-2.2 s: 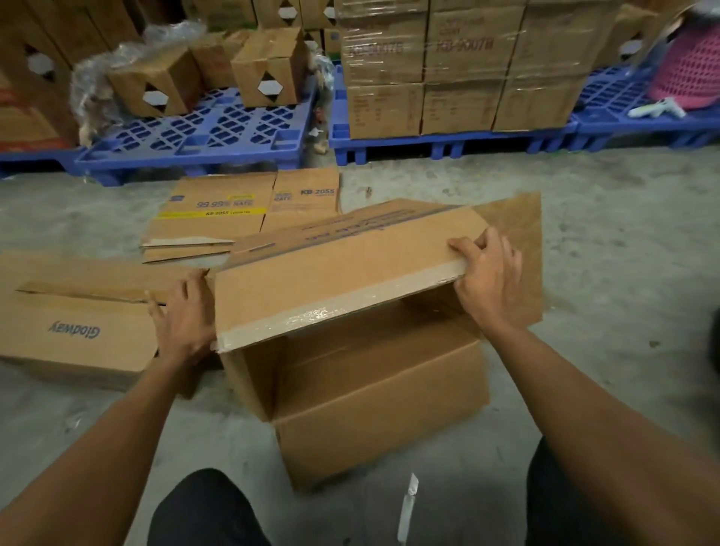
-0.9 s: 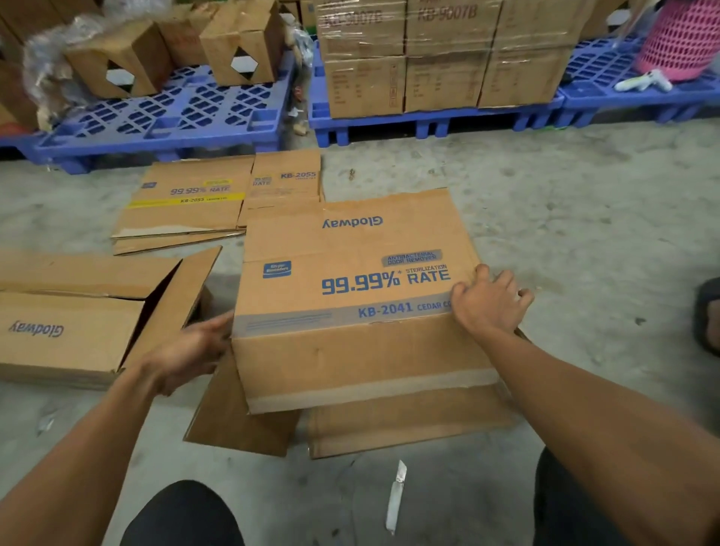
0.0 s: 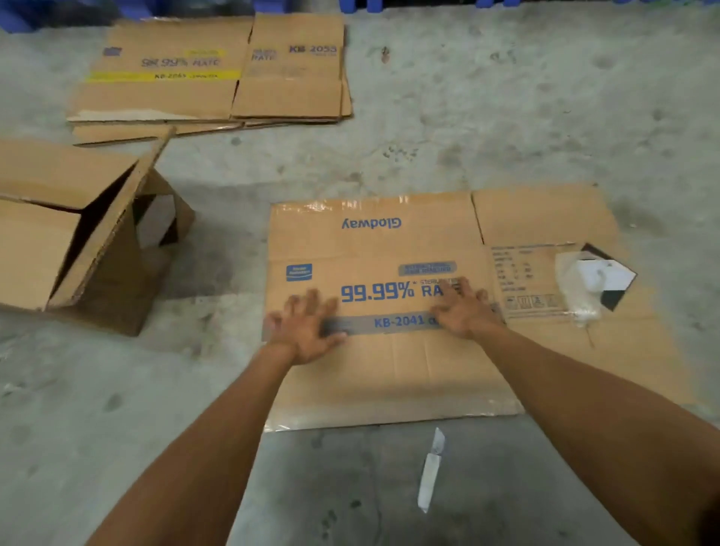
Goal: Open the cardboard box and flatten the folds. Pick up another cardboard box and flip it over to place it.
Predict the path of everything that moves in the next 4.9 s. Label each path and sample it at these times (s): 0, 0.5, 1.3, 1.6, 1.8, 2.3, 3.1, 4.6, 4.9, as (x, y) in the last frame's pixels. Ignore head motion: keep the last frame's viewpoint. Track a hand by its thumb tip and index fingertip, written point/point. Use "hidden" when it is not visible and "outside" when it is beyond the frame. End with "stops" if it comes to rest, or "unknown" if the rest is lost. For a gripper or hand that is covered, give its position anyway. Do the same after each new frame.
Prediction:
Glodway cardboard box with grey stripe: (450, 306) (479, 354) (524, 322) (503, 282) (464, 280) (414, 336) stops
Glodway cardboard box with taped bottom: (79, 231) (79, 231) (79, 231) (79, 231) (79, 231) (79, 231) (129, 223) (306, 195) (313, 216)
left hand: (346, 333)/(333, 293) (399, 417)/(398, 351) (328, 378)/(343, 323) (305, 360)/(318, 311) (305, 359)/(323, 316) (124, 362)/(138, 362) outside (3, 165)/outside (114, 220)/(90, 198)
right hand: (434, 307)/(443, 280) (453, 333)/(456, 304) (433, 324)/(440, 294) (399, 321)/(411, 286) (398, 321)/(411, 285) (209, 302)/(220, 282) (146, 208)/(138, 245) (401, 118)/(453, 80) (399, 191)/(454, 183)

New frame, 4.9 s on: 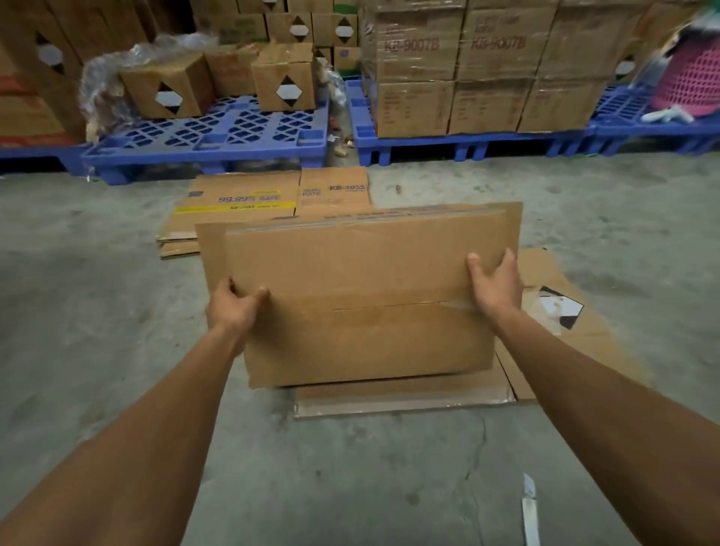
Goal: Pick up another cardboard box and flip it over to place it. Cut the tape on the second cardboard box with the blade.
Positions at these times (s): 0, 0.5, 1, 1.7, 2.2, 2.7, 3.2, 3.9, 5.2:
Glodway cardboard box with taped bottom: (366, 298) (361, 276) (358, 327) (324, 331) (327, 332) (368, 344) (407, 339) (415, 335) (416, 329)
blade with white handle: (530, 512) (530, 512) (530, 512) (526, 478) (507, 372) (391, 303) (302, 311) (279, 342) hidden
left hand: (268, 284)/(244, 273) (250, 255)/(231, 284) (271, 314)/(244, 309) (449, 325)/(444, 299) (359, 305)/(350, 286) (281, 323)/(247, 337) (268, 340)/(266, 356) (257, 358)/(268, 361) (260, 357)/(266, 368)
right hand: (472, 253)/(502, 249) (471, 245)/(505, 240) (457, 306)/(482, 293) (524, 485)/(545, 484) (503, 358)/(498, 366) (395, 308)/(398, 302) (310, 316)/(306, 317) (284, 335)/(267, 335) (282, 339)/(277, 343)

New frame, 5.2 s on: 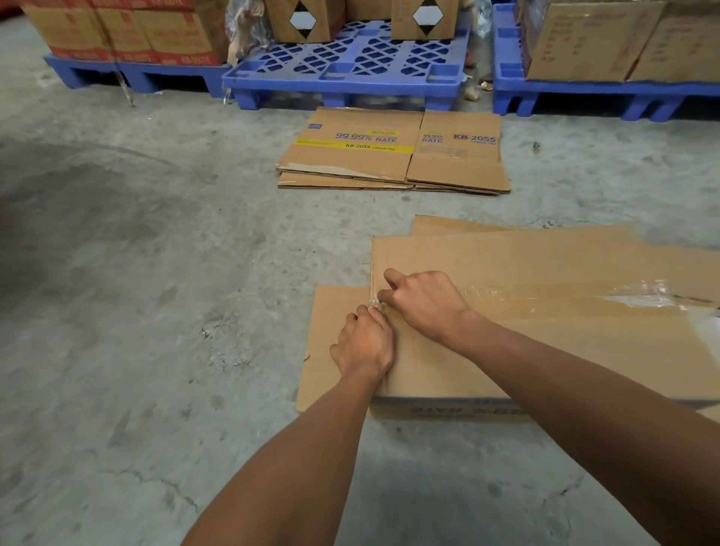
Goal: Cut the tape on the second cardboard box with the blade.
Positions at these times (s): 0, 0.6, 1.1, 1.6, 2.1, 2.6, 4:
Glodway cardboard box with taped bottom: (523, 315) (528, 319) (502, 341) (491, 349) (487, 345) (444, 314) (450, 316)
left hand: (368, 306)/(369, 317) (376, 299)/(375, 317) (371, 285)/(371, 269) (393, 288)/(389, 263) (460, 303)/(461, 278) (447, 297)/(447, 272) (556, 348)/(564, 322)
right hand: (396, 294)/(388, 297) (438, 289)/(421, 293) (427, 291)/(411, 290) (525, 332)/(513, 335) (592, 339)/(567, 334) (520, 300)/(498, 301) (656, 348)/(625, 334)

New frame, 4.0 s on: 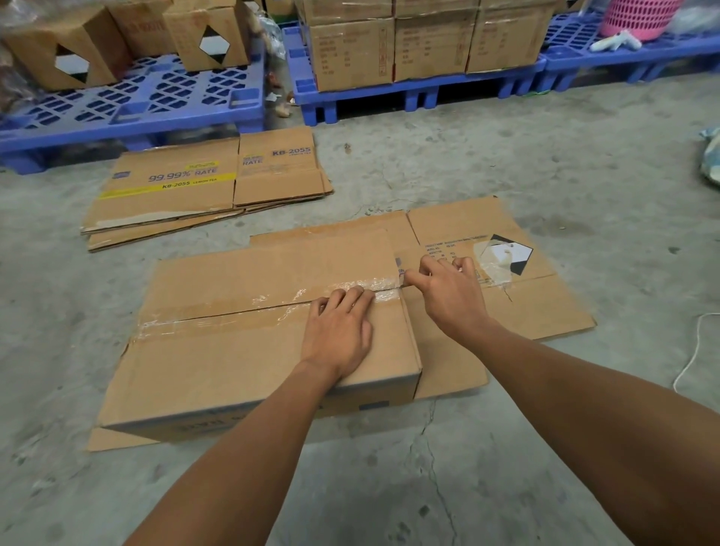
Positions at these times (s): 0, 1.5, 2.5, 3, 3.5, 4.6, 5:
Glodway cardboard box with taped bottom: (270, 326) (267, 328) (260, 324) (258, 319) (263, 333) (274, 344) (288, 338)
blade with white handle: hidden (405, 283) (405, 290) (379, 291) (367, 315) hidden hidden
left hand: (364, 318)/(368, 294) (363, 323)/(367, 299) (383, 300)/(362, 279) (266, 301)/(246, 285) (191, 348)/(135, 357) (236, 405)/(225, 461) (271, 352)/(260, 368)
right hand: (432, 289)/(410, 286) (416, 281)/(402, 283) (404, 292)/(400, 294) (370, 282)/(365, 294) (344, 313)/(363, 324) (349, 271)/(356, 279) (380, 284)/(390, 290)

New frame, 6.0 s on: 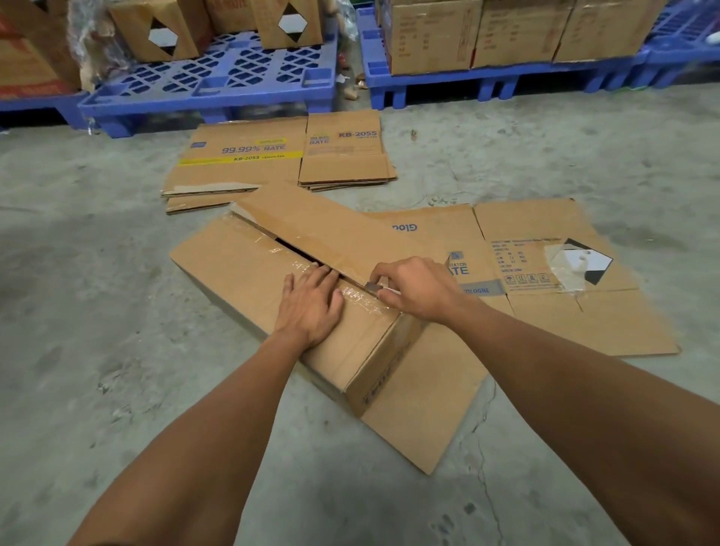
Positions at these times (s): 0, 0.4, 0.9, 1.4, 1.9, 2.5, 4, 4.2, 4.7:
Glodway cardboard box with taped bottom: (315, 293) (322, 287) (322, 281) (315, 284) (313, 281) (319, 287) (281, 296) (271, 299) (286, 321)
blade with white handle: (382, 288) (421, 292) (469, 297) (455, 303) (446, 308) (447, 290) (448, 306) (425, 280) (447, 307)
left hand: (340, 288)/(335, 270) (347, 278)/(345, 270) (349, 279)/(342, 263) (345, 280)/(341, 260) (345, 281)/(342, 258) (394, 287)/(369, 279) (414, 233)/(380, 263) (406, 339)/(396, 316) (409, 373)/(391, 331)
right hand: (377, 287)/(371, 277) (403, 279)/(390, 279) (470, 302)/(469, 297) (448, 286)/(447, 282) (431, 300)/(432, 298) (440, 277)/(439, 273) (433, 285)/(424, 285) (426, 280)/(422, 278) (451, 306)/(442, 308)

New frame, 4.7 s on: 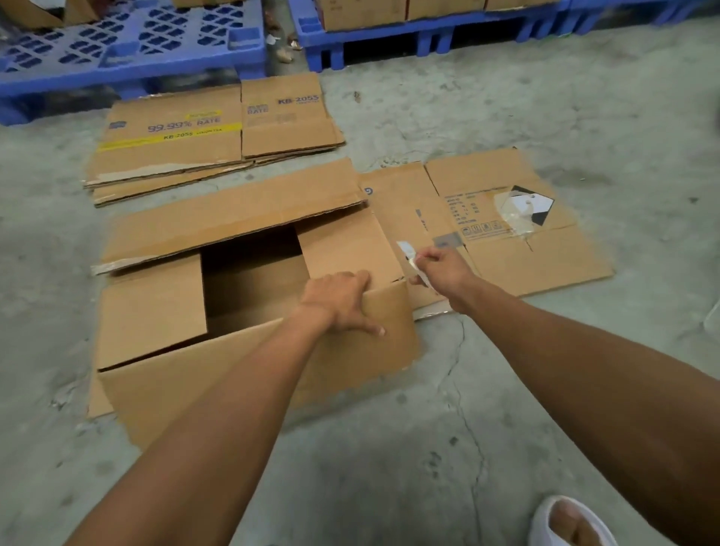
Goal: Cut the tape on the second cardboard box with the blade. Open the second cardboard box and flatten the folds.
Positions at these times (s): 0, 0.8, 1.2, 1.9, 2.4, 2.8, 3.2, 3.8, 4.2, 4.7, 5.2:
Glodway cardboard box with taped bottom: (253, 298) (255, 305) (246, 265) (268, 293) (276, 289) (293, 289) (268, 276) (264, 295) (269, 297) (278, 295) (267, 284)
blade with white handle: (413, 261) (472, 395) (472, 395) (472, 395) (472, 395) (472, 395) (472, 395) (472, 395) (472, 395) hidden hidden
left hand: (385, 330)/(361, 294) (329, 263)/(299, 259) (332, 212)/(319, 209) (374, 345)/(364, 314) (343, 284)/(330, 301) (196, 321)/(199, 285) (148, 283)/(153, 263) (91, 327)/(46, 298) (129, 323)/(91, 308) (128, 302)/(96, 295) (129, 302)/(94, 297)
right hand: (416, 261)/(408, 264) (407, 251)/(395, 250) (372, 229)/(366, 221) (408, 253)/(476, 252) (390, 256)/(394, 222) (262, 345)/(275, 329) (258, 357)/(266, 339) (230, 317)/(253, 331) (246, 216)/(233, 180) (262, 216)/(244, 175) (333, 191)/(342, 152)

